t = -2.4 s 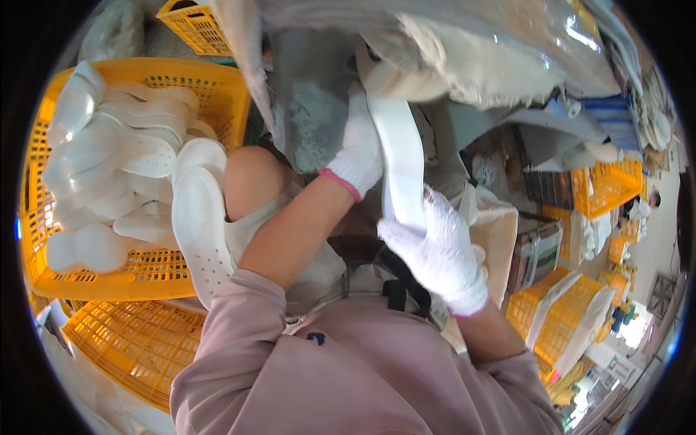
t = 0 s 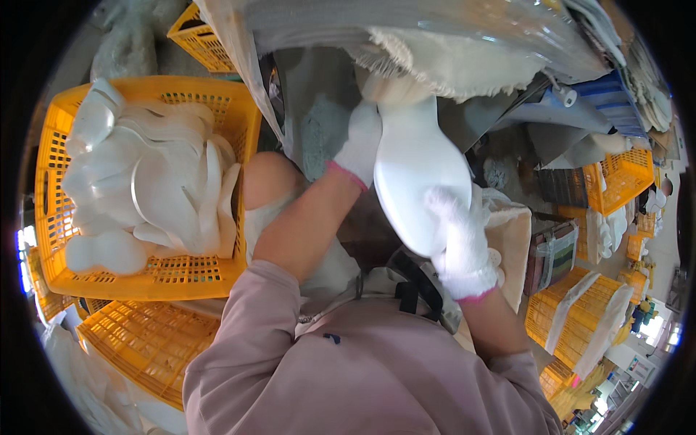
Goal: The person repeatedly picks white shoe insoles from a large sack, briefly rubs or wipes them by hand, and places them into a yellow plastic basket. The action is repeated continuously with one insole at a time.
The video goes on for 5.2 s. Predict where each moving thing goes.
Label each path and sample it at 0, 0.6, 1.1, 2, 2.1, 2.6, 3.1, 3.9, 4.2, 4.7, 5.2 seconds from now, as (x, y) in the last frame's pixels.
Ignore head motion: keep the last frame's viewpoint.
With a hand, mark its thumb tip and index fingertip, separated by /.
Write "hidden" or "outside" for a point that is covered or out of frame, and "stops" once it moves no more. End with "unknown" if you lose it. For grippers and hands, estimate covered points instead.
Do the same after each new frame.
white shoe sole: (419, 169) (425, 179) (423, 193) (425, 188) (423, 170) (424, 174) (414, 177) hidden hidden hidden hidden
white shoe sole: (165, 198) (165, 198) (165, 198) (165, 198) (165, 198) (165, 198) (165, 198) (156, 206) (370, 281) (494, 182) (407, 138)
left hand: (377, 88)/(402, 84) (385, 93)/(406, 93) (384, 102)/(409, 102) (381, 96)/(410, 98) (378, 90)/(407, 89) (385, 92)/(401, 83) (362, 97)/(387, 97) (141, 201)/(132, 198) (387, 218)/(372, 184) (455, 126)/(461, 124) (391, 143)/(382, 129)
right hand: (436, 198)/(434, 177) (439, 216)/(432, 195) (428, 240)/(431, 220) (427, 229)/(428, 209) (434, 222)/(432, 199) (431, 229)/(433, 204) (422, 222)/(423, 197) (495, 267)/(502, 260) (459, 233)/(455, 210) (489, 232)/(501, 215) (458, 96)/(455, 102)

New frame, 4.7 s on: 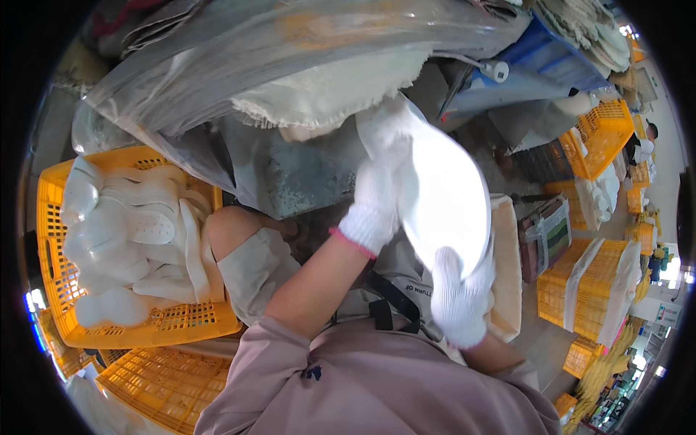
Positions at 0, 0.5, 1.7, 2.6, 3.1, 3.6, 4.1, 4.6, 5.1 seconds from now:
white shoe sole: (433, 185) (342, 164) (374, 145) (346, 208) (341, 197) (348, 211) (340, 214) (393, 203) (408, 163)
left hand: (393, 138)/(401, 133) (334, 171)/(327, 158) (349, 132)/(374, 139) (314, 124)/(337, 130) (315, 149)/(326, 148) (315, 149)/(337, 152) (318, 151)/(332, 147) (357, 168)/(375, 157) (372, 120)/(388, 124)
right hand: (437, 237)/(451, 216) (384, 108)/(388, 115) (395, 204)/(377, 180) (313, 207)/(324, 164) (333, 238)/(330, 191) (333, 251)/(338, 201) (312, 250)/(322, 191) (390, 260)/(403, 224) (400, 170)/(403, 154)

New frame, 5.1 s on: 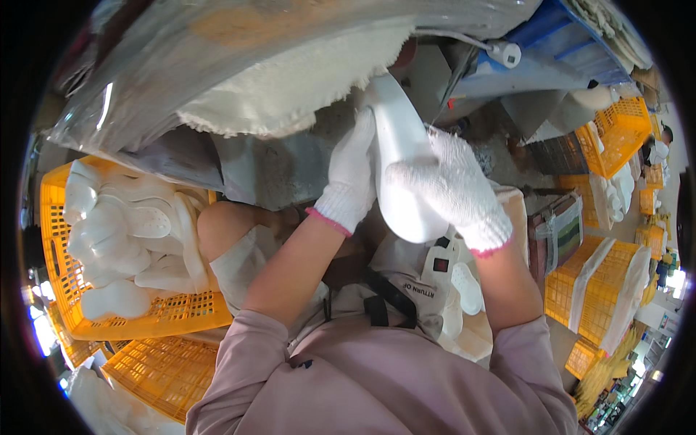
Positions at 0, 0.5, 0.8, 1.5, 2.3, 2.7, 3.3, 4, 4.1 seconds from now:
white shoe sole: (402, 158) (390, 187) (337, 192) (323, 160) (326, 184) (366, 199) (354, 177) hidden hidden
white shoe sole: (189, 241) (189, 241) (189, 241) (189, 241) (189, 241) (189, 241) (222, 245) (282, 250) (341, 241)
left hand: (366, 109)/(386, 112) (351, 149)/(374, 140) (291, 149)/(351, 144) (292, 113)/(330, 114) (302, 112)/(325, 108) (296, 145)/(329, 128) (287, 135)/(330, 123) (280, 274)/(284, 255) (329, 295)/(339, 278)
right hand: (391, 167)/(398, 148) (395, 239)/(402, 199) (329, 253)/(339, 218) (303, 189)/(321, 158) (284, 204)/(289, 180) (394, 243)/(401, 218) (350, 192)/(361, 169) (447, 258)/(447, 235) (436, 263)/(434, 236)

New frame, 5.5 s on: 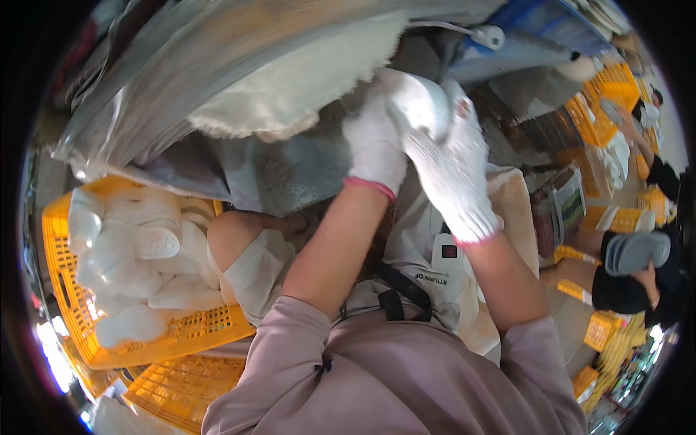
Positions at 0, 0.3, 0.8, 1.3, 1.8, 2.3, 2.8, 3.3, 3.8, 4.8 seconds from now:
white shoe sole: (413, 100) (348, 124) (385, 124) (330, 157) (360, 208) (333, 186) (323, 156) (319, 157) (313, 143) hidden
left hand: (374, 85)/(384, 94) (316, 136)/(289, 137) (372, 119)/(385, 115) (299, 126)/(321, 121) (300, 122)/(340, 119) (292, 129)/(339, 120) (315, 129)/(331, 130) (296, 127)/(325, 117) (283, 111)/(317, 101) (209, 240)/(199, 235)
right hand: (416, 128)/(446, 96) (386, 88)/(391, 84) (415, 178)/(394, 155) (325, 182)/(330, 174) (309, 195)/(309, 157) (334, 245)/(341, 208) (308, 185)/(322, 153) (293, 178)/(306, 150) (321, 196)/(309, 171) (504, 252)/(503, 241)

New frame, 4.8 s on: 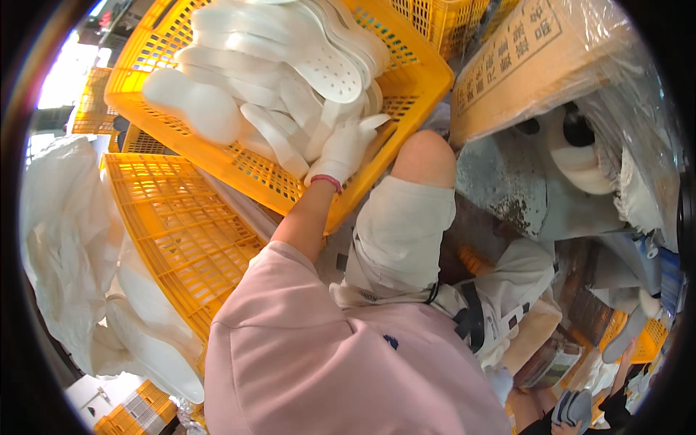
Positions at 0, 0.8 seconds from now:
white shoe sole: (353, 141) (565, 277)
left hand: (372, 126)/(364, 111) (554, 240)/(554, 223)
right hand: (520, 354)/(523, 347) (549, 329)/(553, 317)

